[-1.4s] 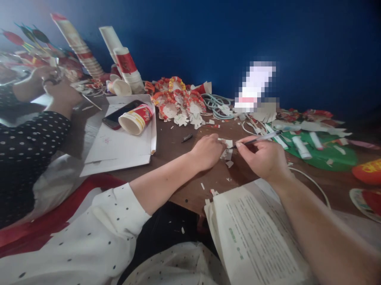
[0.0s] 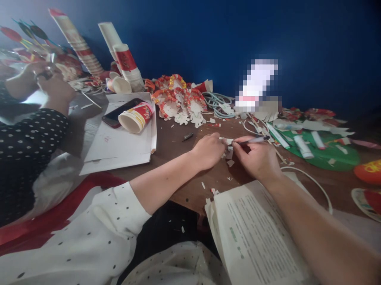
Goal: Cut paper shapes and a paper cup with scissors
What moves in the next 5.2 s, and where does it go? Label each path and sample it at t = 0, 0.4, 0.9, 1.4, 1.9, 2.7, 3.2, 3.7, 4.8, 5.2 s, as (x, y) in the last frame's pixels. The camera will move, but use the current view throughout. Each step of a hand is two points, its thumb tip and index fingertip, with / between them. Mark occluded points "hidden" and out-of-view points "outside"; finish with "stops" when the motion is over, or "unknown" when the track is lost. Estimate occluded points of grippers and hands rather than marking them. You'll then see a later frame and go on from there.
grey and black pen: (251, 141) (252, 141) (250, 141) (249, 142) (250, 143) (254, 150) stops
right hand: (235, 143)/(232, 143) (235, 144)/(233, 143) (234, 144)/(232, 144) (235, 145)/(233, 147) (237, 147)/(233, 148) (238, 151)/(233, 153) stops

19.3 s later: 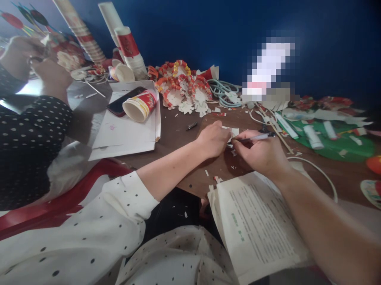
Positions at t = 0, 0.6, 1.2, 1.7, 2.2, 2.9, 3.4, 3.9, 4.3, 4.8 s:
grey and black pen: (254, 138) (254, 138) (262, 140) (255, 141) (252, 140) (256, 139) (255, 139) (254, 141) (251, 143) (246, 142)

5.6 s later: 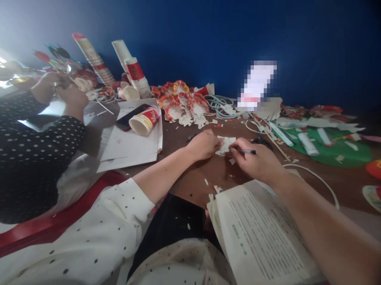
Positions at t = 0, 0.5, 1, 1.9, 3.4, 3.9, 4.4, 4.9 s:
grey and black pen: (244, 150) (260, 142) (251, 145) (247, 147) (245, 148) (243, 154) (242, 152) (242, 147)
right hand: (233, 150)/(231, 149) (237, 144)/(233, 142) (231, 150)/(229, 153) (229, 150)/(229, 154) (226, 151)/(224, 154) (225, 155)/(223, 156) (224, 153)/(222, 155) (224, 150)/(223, 153)

